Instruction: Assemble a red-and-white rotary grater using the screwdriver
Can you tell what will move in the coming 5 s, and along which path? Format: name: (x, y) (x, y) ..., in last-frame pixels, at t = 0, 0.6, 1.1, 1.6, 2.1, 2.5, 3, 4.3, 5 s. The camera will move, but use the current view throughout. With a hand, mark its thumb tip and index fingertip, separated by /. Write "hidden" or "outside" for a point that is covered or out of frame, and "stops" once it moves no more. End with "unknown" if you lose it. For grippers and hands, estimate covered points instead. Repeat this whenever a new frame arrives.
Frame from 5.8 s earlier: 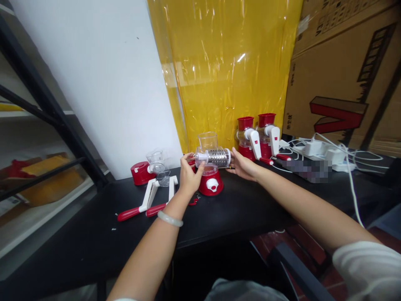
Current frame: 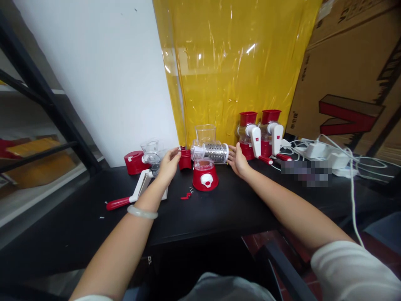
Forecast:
perforated steel grating drum: (216, 153) (216, 153) (215, 152) (213, 152) (213, 151) (211, 152) (207, 150) stops
white crank handle with red grip: (165, 193) (165, 193) (165, 193) (165, 193) (165, 193) (165, 193) hidden (164, 189) (176, 172)
left hand: (182, 152)/(180, 149) (186, 156)/(187, 152) (195, 165)/(190, 145) (196, 166)/(193, 147) (196, 166)/(192, 146) (195, 165)/(191, 146) (186, 157)/(184, 151) (170, 165)/(163, 167) (178, 164)/(176, 157)
right hand: (238, 143)/(227, 145) (234, 143)/(223, 144) (227, 147)/(222, 141) (224, 150)/(225, 138) (224, 149)/(227, 137) (222, 150)/(221, 139) (214, 161)/(213, 145) (216, 160)/(219, 151) (215, 160)/(218, 152)

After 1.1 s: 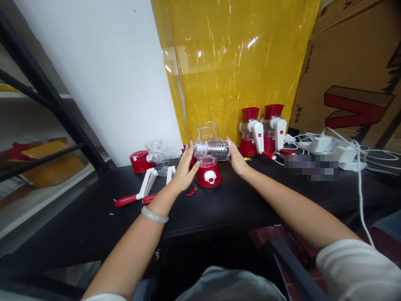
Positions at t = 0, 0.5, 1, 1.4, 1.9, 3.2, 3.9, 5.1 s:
perforated steel grating drum: (217, 150) (215, 150) (215, 148) (213, 150) (209, 148) stops
white crank handle with red grip: (170, 176) (170, 176) (170, 176) (170, 176) hidden (169, 186) (179, 170) (181, 158)
left hand: (198, 162)/(192, 143) (199, 163)/(195, 145) (198, 163)/(194, 144) (198, 162)/(193, 144) (188, 155)/(186, 149) (174, 163)/(166, 165) (181, 162)/(179, 156) (186, 158)/(181, 143)
right hand: (229, 144)/(224, 138) (226, 146)/(227, 135) (226, 146)/(229, 134) (224, 147)/(222, 136) (216, 158)/(215, 143) (218, 157)/(221, 148) stops

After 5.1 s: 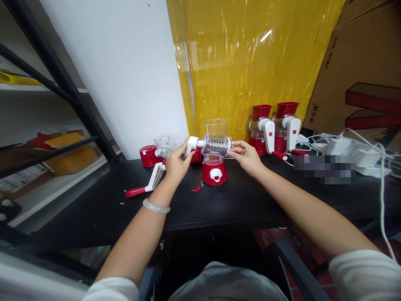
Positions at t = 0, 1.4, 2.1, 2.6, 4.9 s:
white crank handle with red grip: (189, 153) (193, 152) (193, 153) (195, 159) hidden
left hand: (194, 153)/(189, 138) (196, 153)/(192, 142) (198, 155)/(193, 142) (195, 163)/(190, 143) unknown
right hand: (226, 154)/(230, 146) (225, 154)/(230, 150) (225, 154)/(229, 149) (230, 153)/(230, 148) (230, 146)/(232, 153)

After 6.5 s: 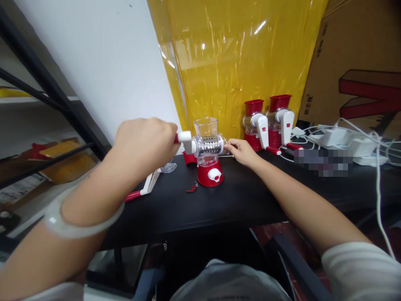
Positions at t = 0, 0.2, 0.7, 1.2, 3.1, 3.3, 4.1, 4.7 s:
white crank handle with red grip: (187, 140) (182, 130) (176, 150) (188, 153) (179, 162) stops
red plastic food pusher: (190, 159) (190, 159) (190, 159) hidden hidden hidden (193, 104) (199, 115)
left hand: (174, 144)/(165, 144) (172, 119)/(166, 118) (179, 144)/(171, 147) (179, 165)/(171, 161) unknown

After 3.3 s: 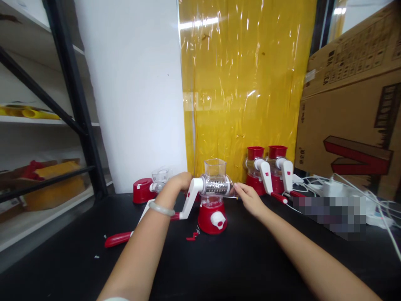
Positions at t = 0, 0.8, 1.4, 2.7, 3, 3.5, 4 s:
red plastic food pusher: hidden (211, 147) (215, 156) (191, 152) (198, 152) (212, 149) (213, 155)
right hand: (233, 185)/(231, 197) (232, 186)/(231, 197) (232, 187)/(232, 197) (191, 155)/(190, 139) (191, 165)/(195, 129) (212, 151)/(212, 137) (213, 157)/(209, 142)

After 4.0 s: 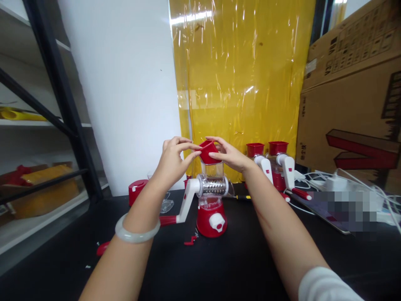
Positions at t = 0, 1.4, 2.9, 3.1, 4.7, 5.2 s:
grater body with red base and clear hopper: (211, 203) (211, 203) (211, 203) (211, 203) (217, 193) (226, 170)
white crank handle with red grip: (186, 202) (186, 202) (186, 202) (186, 202) (220, 206) (234, 182)
red plastic food pusher: (210, 152) (211, 165) (213, 167) (213, 168) (213, 162) (227, 142)
left hand: (199, 151)/(200, 149) (205, 159)/(208, 158) (207, 165)/(211, 162) (207, 164)/(210, 160) (216, 171)/(212, 160) (229, 194)/(216, 166)
right hand: (209, 155)/(205, 139) (212, 153)/(210, 154) (214, 159)/(209, 158) (213, 159)/(209, 156) (216, 167)/(216, 143) (227, 144)/(242, 127)

